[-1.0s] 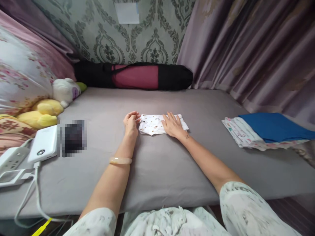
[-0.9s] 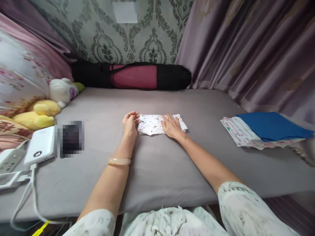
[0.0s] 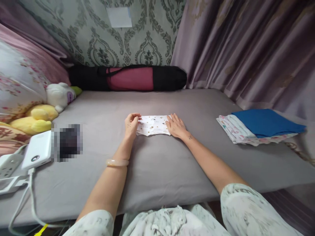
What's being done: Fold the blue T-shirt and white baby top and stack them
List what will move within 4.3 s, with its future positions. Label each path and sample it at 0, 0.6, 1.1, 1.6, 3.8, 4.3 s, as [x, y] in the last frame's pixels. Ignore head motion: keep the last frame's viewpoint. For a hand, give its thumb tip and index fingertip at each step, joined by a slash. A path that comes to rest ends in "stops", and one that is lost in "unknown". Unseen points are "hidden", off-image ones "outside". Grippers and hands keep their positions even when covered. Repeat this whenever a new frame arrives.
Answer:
white patterned baby top: [157, 125] [157, 125] [157, 124] [158, 125] [274, 119] [263, 121]
left hand: [138, 118]/[139, 115] [138, 119]/[135, 120] [140, 122]/[134, 125] [142, 123]/[137, 124] [257, 119]/[252, 123] [253, 121]/[244, 120]
right hand: [166, 122]/[167, 117] [181, 118]/[182, 123] [176, 122]/[177, 124] [177, 122]/[178, 124] unknown

